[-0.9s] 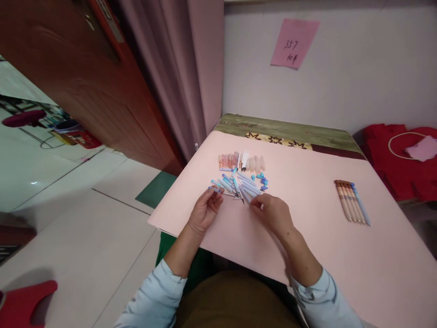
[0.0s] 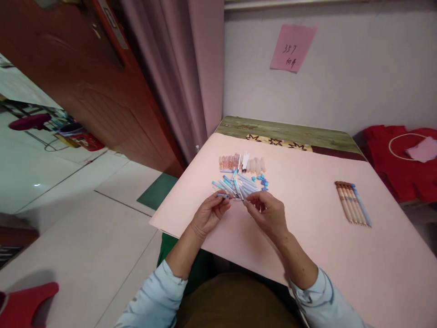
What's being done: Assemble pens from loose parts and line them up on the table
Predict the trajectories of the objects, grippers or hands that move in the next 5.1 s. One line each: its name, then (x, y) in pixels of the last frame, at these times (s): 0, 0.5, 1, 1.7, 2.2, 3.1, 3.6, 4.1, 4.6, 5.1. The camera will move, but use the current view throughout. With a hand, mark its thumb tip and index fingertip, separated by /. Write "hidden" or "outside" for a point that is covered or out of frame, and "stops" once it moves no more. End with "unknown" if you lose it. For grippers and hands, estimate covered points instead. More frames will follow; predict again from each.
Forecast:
short blue pen grip section: (224, 196) (225, 198) (230, 202) (230, 203) (223, 195) (217, 193) (217, 193) (222, 199) (221, 195) (219, 194)
left hand: (223, 198)/(225, 193) (223, 196)/(226, 197) (231, 201)/(233, 201) (231, 201)/(235, 203) (219, 193)/(222, 195) (215, 193)/(216, 192) (214, 192)/(216, 192) (226, 202)/(225, 198) (223, 198)/(225, 195) (222, 196)/(225, 195)
right hand: (248, 202)/(248, 202) (242, 206)/(243, 207) (241, 206)/(242, 207) (237, 210)/(239, 210) (257, 193)/(259, 195) (276, 188)/(274, 189) (253, 199)/(253, 201) (259, 195)/(259, 200) (249, 203)/(252, 203) (252, 199)/(254, 202)

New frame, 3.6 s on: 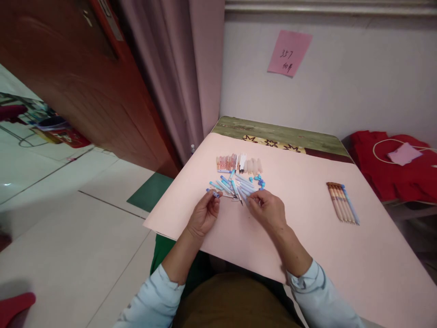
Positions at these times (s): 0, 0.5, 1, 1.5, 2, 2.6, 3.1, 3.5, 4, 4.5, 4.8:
light blue pen barrel: hidden hidden (244, 194) (245, 192) (231, 202) (227, 201) (226, 205) stops
white pen refill: (236, 190) (236, 190) (236, 190) (236, 190) (236, 190) (236, 190) (234, 190) (236, 189) (272, 208) (265, 203) (273, 182)
left hand: (212, 193)/(214, 192) (225, 203)/(224, 198) (222, 199)/(223, 195) (221, 197)/(224, 195) (224, 199)/(227, 196) (219, 196)/(222, 194) (219, 197)/(223, 196) (219, 196)/(223, 196) (220, 196)/(224, 196) (221, 197)/(225, 197) (222, 198)/(226, 198)
right hand: (251, 199)/(251, 201) (257, 195)/(257, 200) (247, 203)/(250, 203) (250, 199)/(252, 202) (236, 211)/(237, 213) (244, 202)/(243, 200) (246, 200)/(246, 200) (244, 202)/(247, 201) (277, 222)/(279, 229) (271, 214)/(274, 223) (268, 185)/(270, 192)

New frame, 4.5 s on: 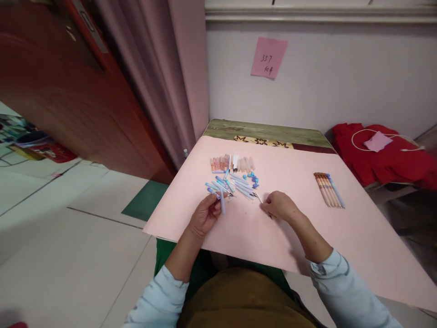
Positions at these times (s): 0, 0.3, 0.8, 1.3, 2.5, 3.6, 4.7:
short blue pen grip section: (214, 192) (216, 193) (216, 195) (217, 196) (218, 196) (227, 167) (236, 165)
light blue pen barrel: (223, 202) (223, 204) (224, 208) (225, 210) (228, 199) (251, 180) (256, 177)
white pen refill: (259, 198) (263, 177) (229, 179) (226, 178) (226, 185) (238, 170) hidden
left hand: (217, 196)/(221, 196) (218, 196)/(222, 197) (220, 199)/(225, 199) (222, 202)/(226, 201) (219, 197)/(222, 196) (237, 166)/(237, 170) (245, 165)/(244, 168)
right hand: (266, 208)/(269, 215) (259, 180)/(262, 186) (229, 178)/(232, 182) (226, 184)/(231, 188) (227, 208)/(228, 209) (253, 182)/(251, 179) (257, 179)/(256, 177)

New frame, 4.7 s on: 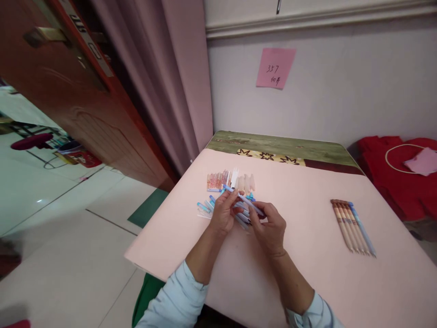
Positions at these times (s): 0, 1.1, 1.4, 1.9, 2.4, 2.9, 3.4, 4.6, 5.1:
left hand: (239, 191)/(239, 193) (240, 194)/(241, 196) (241, 194)/(242, 195) (236, 192)/(236, 194) (238, 193)/(239, 195) (239, 194)/(240, 196) (242, 197)/(246, 200) (245, 199)/(245, 204) (245, 200)/(246, 203)
right hand: (252, 209)/(252, 206) (253, 210)/(251, 208) (253, 209)/(251, 208) (247, 211)/(253, 209) (248, 210)/(251, 208) (248, 210)/(250, 211) (250, 209)/(249, 216) (246, 211)/(248, 208) (247, 212)/(244, 210)

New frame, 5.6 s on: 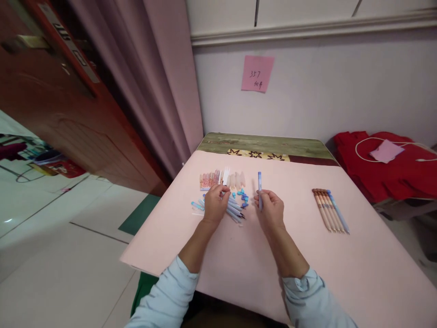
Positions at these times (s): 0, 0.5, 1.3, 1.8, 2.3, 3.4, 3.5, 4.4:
light blue pen barrel: (260, 190) (258, 191) (241, 199) (240, 199) (240, 200) (231, 201) stops
left hand: (230, 193)/(231, 193) (245, 196)/(247, 197) (219, 188)/(223, 185) (220, 188)/(224, 185) (222, 189)/(220, 180) (214, 186)/(219, 186) (209, 186)/(219, 186) (219, 189)/(219, 188)
right hand: (259, 191)/(258, 193) (259, 191)/(256, 194) (245, 203)/(243, 203) (245, 204)/(243, 203) (246, 205)/(244, 203) (239, 209)/(238, 207) stops

